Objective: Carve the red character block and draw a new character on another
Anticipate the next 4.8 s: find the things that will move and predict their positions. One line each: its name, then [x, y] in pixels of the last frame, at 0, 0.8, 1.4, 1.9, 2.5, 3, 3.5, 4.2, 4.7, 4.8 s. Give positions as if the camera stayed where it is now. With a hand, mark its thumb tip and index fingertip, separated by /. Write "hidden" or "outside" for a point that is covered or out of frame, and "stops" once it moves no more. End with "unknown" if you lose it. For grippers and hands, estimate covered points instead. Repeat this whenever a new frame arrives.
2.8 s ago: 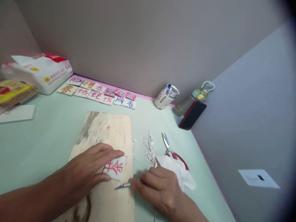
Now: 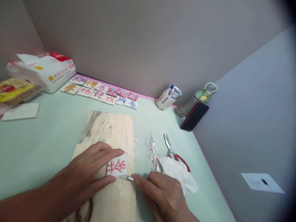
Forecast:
white block with red 茶 character: [117, 166] [116, 165] [116, 165] [116, 165] [116, 166] [116, 169] [116, 170] stops
metal craft knife: [132, 179] [129, 180] [131, 178] [130, 178] [134, 179] [137, 182] [139, 179] [134, 179] [132, 177] [132, 177]
left hand: [110, 170]/[122, 153] [110, 170]/[121, 154] [111, 170]/[122, 154] [110, 171]/[121, 153] [110, 170]/[123, 155] [110, 172]/[125, 158] [110, 176]/[122, 156] [111, 181]/[121, 156] [112, 180]/[120, 155] [112, 178]/[120, 154]

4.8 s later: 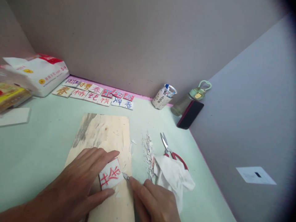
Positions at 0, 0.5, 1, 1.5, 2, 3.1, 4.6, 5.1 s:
metal craft knife: [128, 178] [127, 176] [126, 172] [126, 172] [126, 172] [139, 173] [129, 186] [125, 190]
left hand: [109, 181]/[116, 155] [109, 184]/[116, 158] [104, 179]/[115, 155] [105, 178]/[115, 155] [105, 177]/[113, 154] [98, 174]/[122, 175] [103, 174]/[117, 156] [104, 174]/[117, 156]
right hand: [138, 194]/[130, 181] [138, 189]/[130, 176] [139, 183]/[128, 173] [138, 186]/[129, 173] [136, 187]/[128, 173] [141, 181]/[136, 171] [137, 195]/[129, 185] [138, 198]/[128, 186]

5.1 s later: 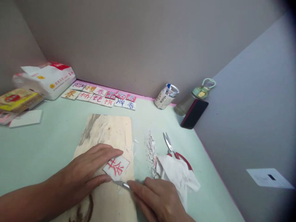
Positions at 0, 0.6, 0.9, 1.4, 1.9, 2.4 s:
metal craft knife: [127, 186] [124, 184] [123, 181] [124, 186] [126, 184] [128, 183]
right hand: [139, 194]/[130, 183] [135, 195]/[129, 182] [137, 194]/[129, 179] [136, 194]/[128, 184] [137, 194]/[130, 181] [137, 186]/[135, 197]

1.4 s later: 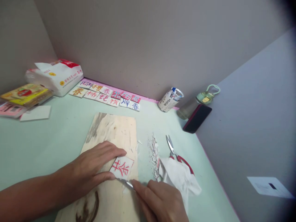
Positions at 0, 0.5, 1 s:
right hand: [143, 194]/[133, 184] [144, 194]/[136, 181] [142, 186]/[140, 197]

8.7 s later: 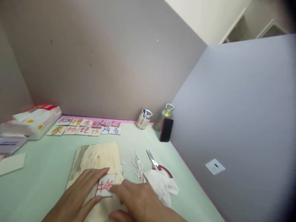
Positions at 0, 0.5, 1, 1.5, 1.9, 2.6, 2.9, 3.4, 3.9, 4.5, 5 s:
metal craft knife: hidden [125, 187] [132, 173] [125, 184] [119, 189] [118, 189] [117, 189] [116, 187] [118, 186] [116, 184] [114, 188]
left hand: [95, 196]/[103, 174] [91, 193]/[105, 172] [99, 193]/[108, 171] [92, 193]/[106, 172] [102, 192]/[109, 170] [102, 195]/[107, 172] [103, 193]/[108, 173] [103, 193]/[108, 172] [101, 194]/[107, 173] [101, 193]/[109, 172] [94, 195]/[108, 174]
right hand: outside/[106, 204] [131, 196]/[123, 185] [137, 188]/[130, 180] [132, 191]/[120, 181] [127, 196]/[116, 193] [127, 196]/[117, 192] [126, 198]/[117, 194] [126, 198]/[117, 191] [129, 193]/[118, 189] [129, 190]/[118, 186] [128, 192]/[117, 187]

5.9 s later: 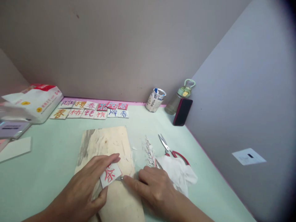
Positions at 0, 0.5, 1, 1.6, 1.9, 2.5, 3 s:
right hand: [136, 184]/[126, 178] [136, 184]/[128, 178] [142, 185]/[129, 182] [140, 189]/[126, 186] [135, 182]/[121, 183] [139, 178]/[127, 176] [137, 167]/[122, 174]

